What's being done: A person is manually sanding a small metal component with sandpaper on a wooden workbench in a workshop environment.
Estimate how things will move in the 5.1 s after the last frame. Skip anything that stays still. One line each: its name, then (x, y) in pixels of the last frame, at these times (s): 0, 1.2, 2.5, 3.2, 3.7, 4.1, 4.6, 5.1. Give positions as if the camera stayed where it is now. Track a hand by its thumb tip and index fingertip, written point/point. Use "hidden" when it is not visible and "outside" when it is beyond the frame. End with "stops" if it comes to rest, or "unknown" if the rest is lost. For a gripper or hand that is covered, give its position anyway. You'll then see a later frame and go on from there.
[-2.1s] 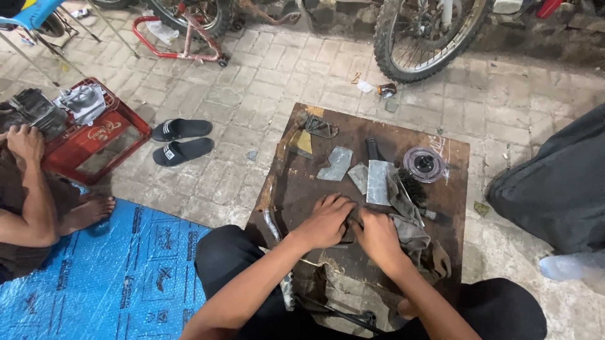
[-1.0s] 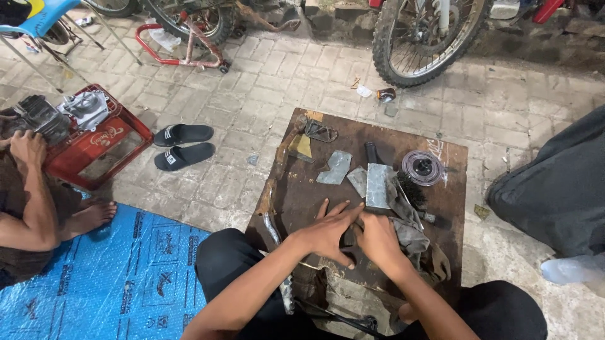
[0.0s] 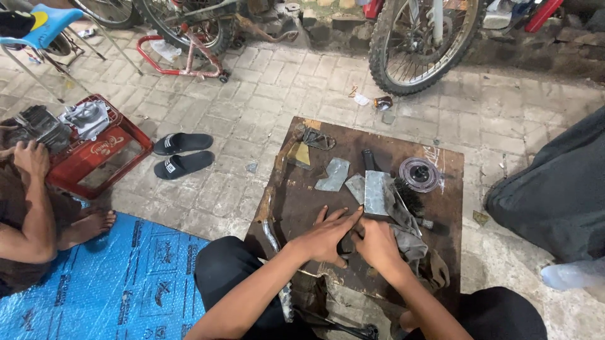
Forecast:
left hand: (347, 269)/(360, 212) (347, 268)/(362, 211) (347, 270)/(357, 210) (346, 273)/(355, 209) (345, 271)/(358, 220) stops

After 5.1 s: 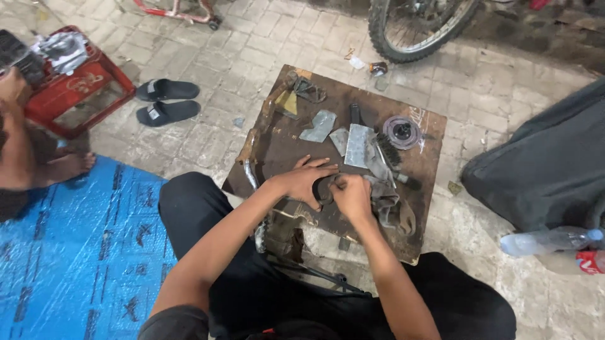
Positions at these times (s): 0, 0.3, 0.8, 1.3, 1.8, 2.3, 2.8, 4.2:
small dark metal component: (338, 184) (336, 181) (337, 175) (340, 175) (341, 180) (340, 173) stops
left hand: (322, 213)/(338, 171) (319, 209)/(338, 166) (322, 207)/(333, 169) (325, 203)/(335, 165) stops

